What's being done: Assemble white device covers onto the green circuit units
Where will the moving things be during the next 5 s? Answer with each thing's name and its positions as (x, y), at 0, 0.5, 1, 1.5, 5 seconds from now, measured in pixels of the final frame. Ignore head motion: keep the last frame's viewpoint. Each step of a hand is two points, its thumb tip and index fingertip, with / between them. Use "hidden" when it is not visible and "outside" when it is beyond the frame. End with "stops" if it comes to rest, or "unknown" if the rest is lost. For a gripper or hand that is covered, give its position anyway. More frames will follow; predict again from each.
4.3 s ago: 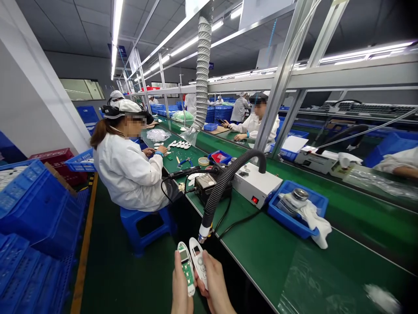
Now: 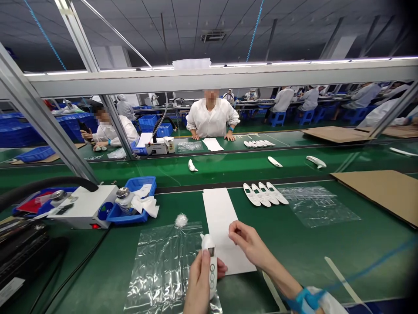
white device body with green circuit board: (207, 260) (203, 276) (203, 277) (202, 278) (179, 169)
white device cover with buttons: (212, 270) (205, 282) (206, 283) (205, 285) (178, 169)
white device body with green circuit board: (316, 161) (316, 161) (316, 161) (316, 161) (257, 163)
white device cover with buttons: (275, 161) (275, 161) (275, 161) (275, 161) (249, 165)
left hand: (207, 246)/(219, 255) (191, 252)/(212, 283) (191, 253)/(213, 279) (191, 254)/(210, 282) unknown
right hand: (228, 231)/(233, 239) (204, 254)/(205, 264) (203, 255)/(204, 265) (203, 254)/(204, 266) (253, 167)/(256, 165)

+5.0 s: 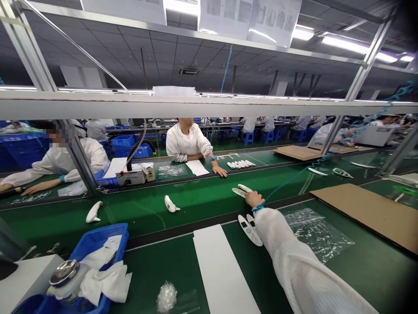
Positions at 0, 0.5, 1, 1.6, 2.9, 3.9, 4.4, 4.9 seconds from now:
white device body with green circuit board: (246, 189) outside hidden hidden hidden hidden hidden hidden
white device cover with buttons: (240, 193) outside hidden hidden hidden hidden hidden hidden
right hand: (244, 194)/(246, 192) outside outside outside outside outside outside unknown

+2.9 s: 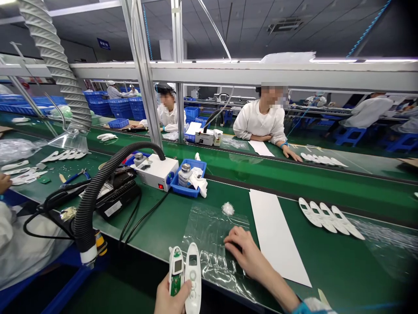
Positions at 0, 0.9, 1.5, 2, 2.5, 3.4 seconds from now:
white device body with green circuit board: (176, 271) (197, 277) (199, 278) (163, 282) (83, 309) outside
white device cover with buttons: (193, 277) (214, 284) (216, 282) (173, 285) (131, 289) (87, 298)
left hand: (195, 274)/(188, 280) (211, 285)/(208, 278) (211, 286)/(208, 279) (165, 280)/(168, 272) (64, 298)/(96, 292) (51, 300)/(86, 292)
right hand: (228, 240)/(227, 246) (220, 260)/(223, 273) (216, 267)/(224, 274) unknown

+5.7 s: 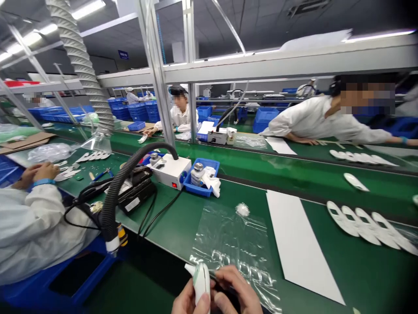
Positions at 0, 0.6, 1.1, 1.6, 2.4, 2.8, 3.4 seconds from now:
white device body with green circuit board: hidden hidden (283, 266) (276, 263) (276, 273) (272, 275) (271, 276)
white device cover with buttons: hidden hidden (293, 279) (287, 280) (280, 278) (276, 281) (274, 283)

